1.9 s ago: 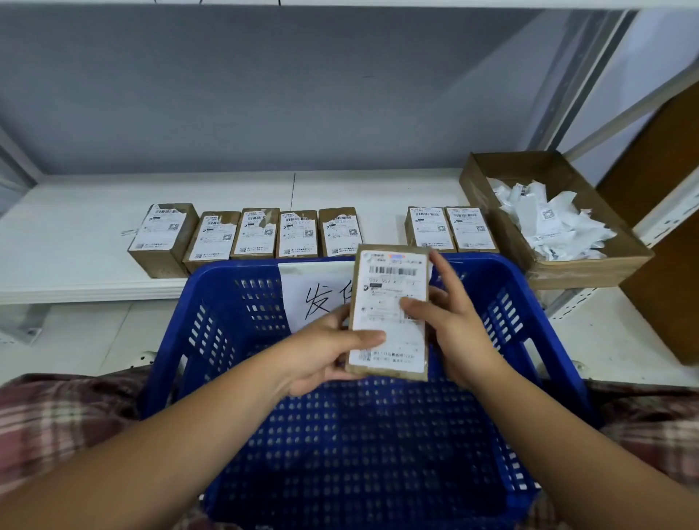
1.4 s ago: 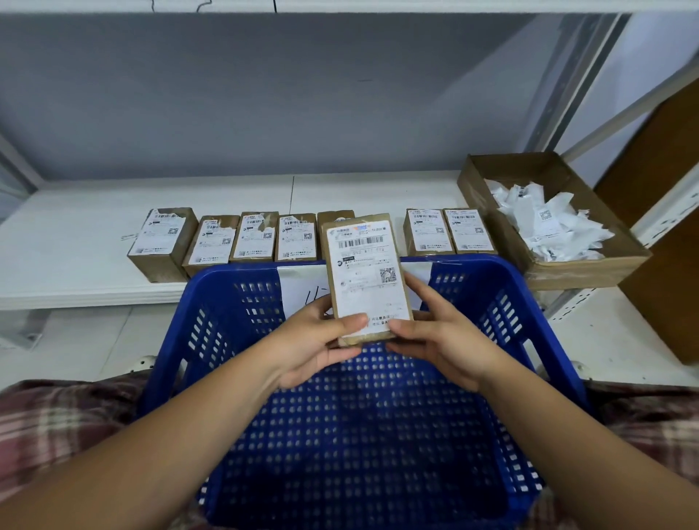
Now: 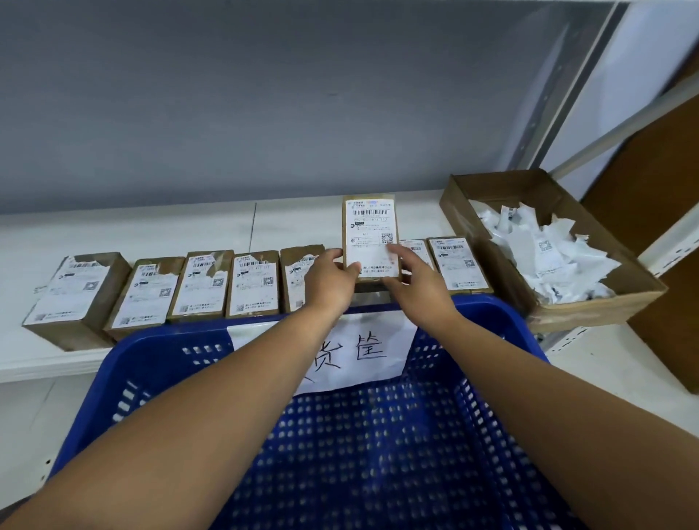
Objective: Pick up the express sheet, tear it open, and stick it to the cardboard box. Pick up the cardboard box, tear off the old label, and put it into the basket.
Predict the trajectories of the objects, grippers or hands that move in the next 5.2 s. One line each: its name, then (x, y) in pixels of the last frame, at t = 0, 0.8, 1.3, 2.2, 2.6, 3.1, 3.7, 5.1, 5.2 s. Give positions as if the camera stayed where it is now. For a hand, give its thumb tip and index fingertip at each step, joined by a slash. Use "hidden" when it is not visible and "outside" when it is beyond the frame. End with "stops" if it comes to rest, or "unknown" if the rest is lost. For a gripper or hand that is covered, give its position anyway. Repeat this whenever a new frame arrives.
small cardboard box with intact shipping label: (370, 238) (373, 269) stops
small taped cardboard box with handwritten number: (299, 275) (299, 275) (308, 267) (336, 239) (358, 366) outside (319, 497) outside outside
torn old white shipping label: (297, 280) (297, 280) (307, 265) (339, 242) (362, 342) (329, 475) (336, 464) outside outside
left hand: (357, 262)/(349, 251) (356, 293)/(355, 278) (338, 285)/(327, 262) (368, 272)/(332, 219) (351, 339)/(315, 251) (315, 414)/(325, 348) (328, 415)/(335, 391) (308, 418)/(309, 413) (307, 419)/(308, 416)
right hand: (387, 276)/(390, 241) (394, 293)/(389, 290) (397, 296)/(385, 273) (378, 255)/(382, 246) (378, 340)/(384, 308) (343, 495)/(364, 412) (344, 477)/(365, 413) (334, 498)/(338, 434) (333, 506)/(335, 436)

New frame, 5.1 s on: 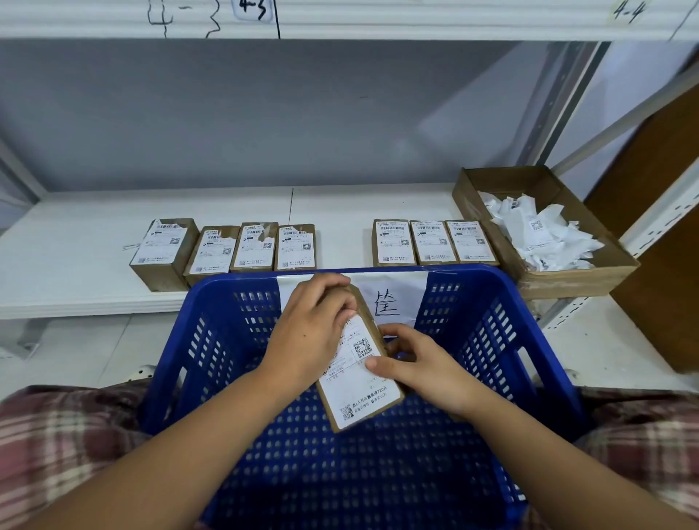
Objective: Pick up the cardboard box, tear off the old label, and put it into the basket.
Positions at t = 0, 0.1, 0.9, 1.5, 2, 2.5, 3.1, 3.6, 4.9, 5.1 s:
small taped cardboard box with handwritten number: (356, 358) (359, 359) (368, 390) (374, 404) (370, 372) (378, 341) (378, 361) (387, 316) (438, 290) (445, 290)
torn old white shipping label: (357, 369) (359, 370) (368, 401) (372, 413) (369, 386) (364, 339) (364, 384) (375, 333) (430, 305) (437, 305)
white backing paper scrap: hidden hidden hidden hidden hidden (484, 246) (484, 246) (484, 246) (528, 211) (524, 234)
left hand: (349, 304)/(348, 309) (349, 305)/(347, 311) (373, 327)/(374, 328) (378, 339)/(382, 342) (384, 327)/(375, 302) (378, 332)/(362, 349) (378, 337)/(363, 353) (393, 290)/(377, 312) (437, 268)/(430, 283) (444, 269)/(438, 283)
right hand: (363, 359)/(365, 332) (363, 360)/(363, 332) (375, 337)/(358, 351) (379, 337)/(367, 361) (389, 325)/(378, 333) (385, 328)/(404, 295) (380, 325)/(384, 317) (406, 282)/(395, 286) (515, 231)/(546, 219) (548, 239)/(553, 237)

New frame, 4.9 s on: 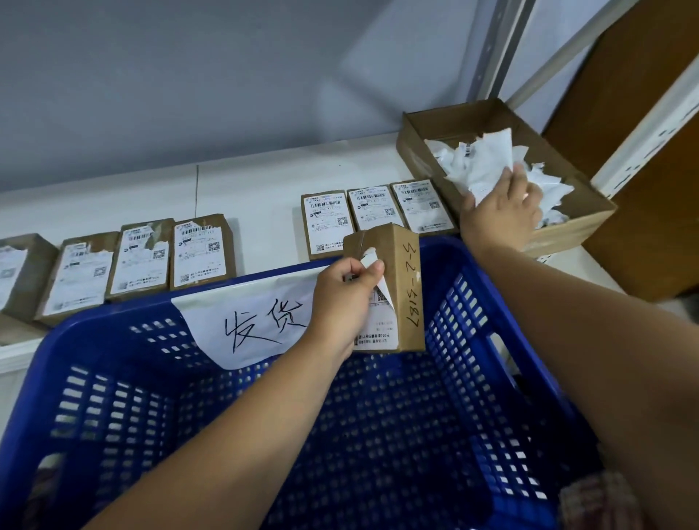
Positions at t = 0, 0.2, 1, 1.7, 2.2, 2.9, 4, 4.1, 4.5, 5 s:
small taped cardboard box with handwritten number: (386, 290) (394, 288) (404, 298) (398, 292) (317, 321) (297, 409) (326, 355) (326, 352) (334, 352) (335, 352)
torn old white shipping label: (377, 311) (386, 310) (394, 316) (389, 311) (302, 350) (280, 442) (293, 353) (290, 346) (294, 338) (297, 336)
white backing paper scrap: (489, 162) (486, 191) hidden hidden hidden hidden hidden hidden hidden hidden
left hand: (381, 260)/(374, 282) (390, 260)/(384, 281) (396, 269)/(391, 289) (392, 261)/(384, 283) (307, 278)/(288, 315) (283, 360)/(257, 402) (309, 386)/(304, 407) (302, 379)/(300, 401) (294, 370)/(288, 384) (279, 362)/(280, 342)
right hand: (474, 189)/(511, 168) (515, 195)/(520, 190) (465, 201)/(490, 221) (462, 192)/(463, 186) (301, 261)/(318, 246) (284, 340)/(295, 318) (335, 292)/(371, 266) (331, 299)/(385, 261) (303, 349)/(309, 337) (299, 348)/(311, 337)

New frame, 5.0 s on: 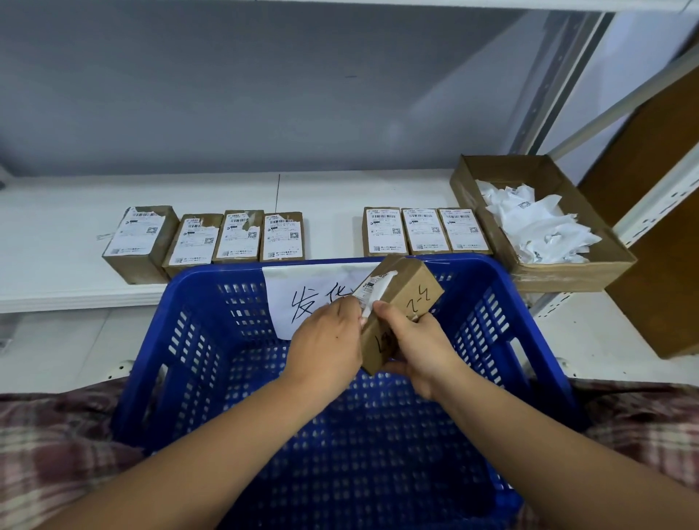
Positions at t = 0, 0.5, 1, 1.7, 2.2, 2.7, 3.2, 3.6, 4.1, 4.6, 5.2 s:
small taped cardboard box with handwritten number: (395, 310) (390, 313) (398, 302) (387, 303) (380, 306) (373, 304) (365, 295) (363, 300) (379, 288) (376, 290) (371, 286)
torn old white shipping label: (371, 294) (365, 302) (373, 290) (368, 287) (364, 294) (356, 293) (350, 292) (345, 296) (367, 274) (362, 276) (339, 265)
left hand: (359, 307)/(356, 299) (355, 303)/(343, 313) (370, 318)/(358, 324) (363, 310)/(353, 316) (356, 303)/(348, 309) (352, 296)/(345, 307) (337, 281)/(338, 292) (330, 287)/(342, 288) (370, 306)/(354, 291) (348, 291)/(341, 297) (307, 256)/(311, 266)
right hand: (371, 302)/(376, 301) (374, 300)/(376, 300) (391, 287)/(386, 289) (365, 310)/(374, 300) (373, 312)/(376, 303) (364, 309)/(376, 291) (372, 317)/(374, 283) (375, 323)/(371, 283) (379, 302)/(383, 281) (377, 307)/(381, 282) (386, 317)/(382, 270)

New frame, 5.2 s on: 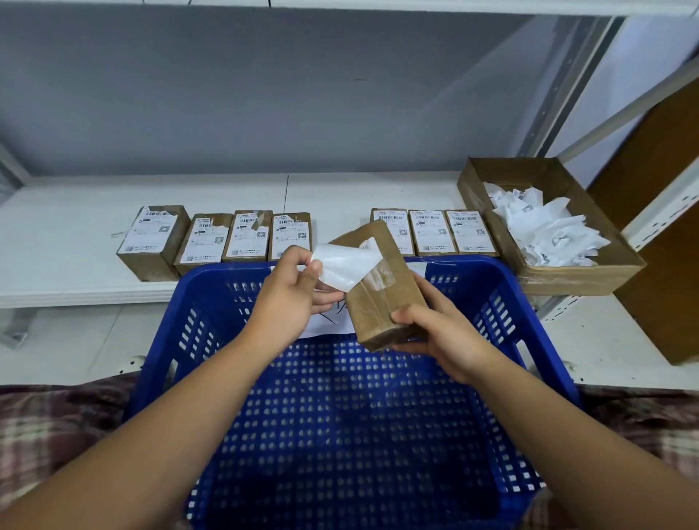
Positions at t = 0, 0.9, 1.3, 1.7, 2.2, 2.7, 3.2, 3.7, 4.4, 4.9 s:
small taped cardboard box with handwritten number: (378, 285) (360, 303) (356, 305) (356, 305) (357, 316) (362, 318) (377, 295) (386, 296) (358, 299) (340, 297)
torn old white shipping label: (346, 264) (348, 270) (336, 274) (336, 271) (326, 284) (312, 284) (295, 261) (348, 293) (351, 271) (364, 297)
left hand: (315, 255)/(320, 264) (351, 291)/(346, 282) (344, 277)/(338, 271) (333, 272)/(327, 274) (316, 264)/(313, 269) (302, 257)/(308, 270) (283, 232)/(292, 235) (346, 260)/(366, 271) (324, 250)/(363, 272) (352, 270)/(361, 273)
right hand: (392, 315)/(389, 270) (362, 331)/(374, 287) (358, 341)/(369, 295) (356, 340)/(376, 284) (367, 348)/(375, 287) (386, 350)/(372, 295) (383, 318)/(407, 269) (391, 304)/(408, 271) (376, 322)/(369, 295) (367, 305)/(370, 275)

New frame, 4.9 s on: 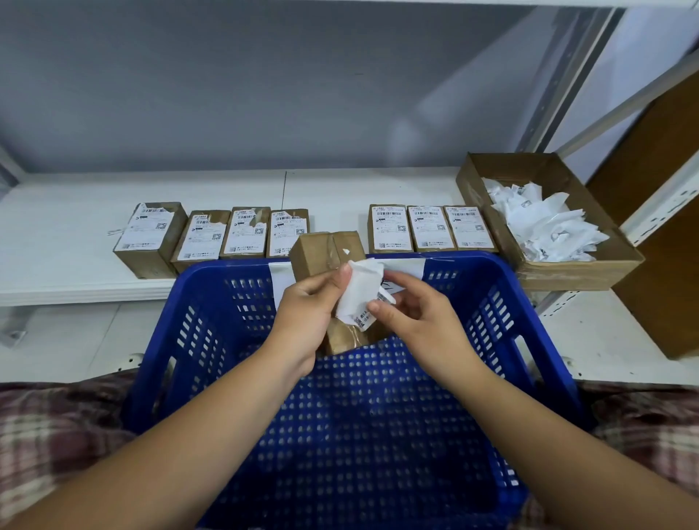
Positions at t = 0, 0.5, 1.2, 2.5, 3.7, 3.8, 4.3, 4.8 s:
small taped cardboard box with handwritten number: (339, 293) (364, 327) (359, 268) (412, 246) (408, 239) (409, 234) (401, 229) (402, 228)
torn old white shipping label: (363, 293) (379, 308) (451, 273) hidden hidden hidden hidden hidden
left hand: (350, 266)/(360, 269) (364, 280)/(383, 307) (355, 265)/(355, 223) (409, 238)/(409, 213) (406, 228)/(376, 205) (405, 222)/(379, 210) (388, 217)/(391, 229) (381, 226)/(370, 220)
right hand: (366, 301)/(369, 271) (378, 300)/(366, 294) (452, 288)/(448, 262) (512, 244)/(535, 244) (474, 219)/(472, 218) (438, 217)/(433, 228) (408, 232)/(418, 219) (422, 217)/(432, 214)

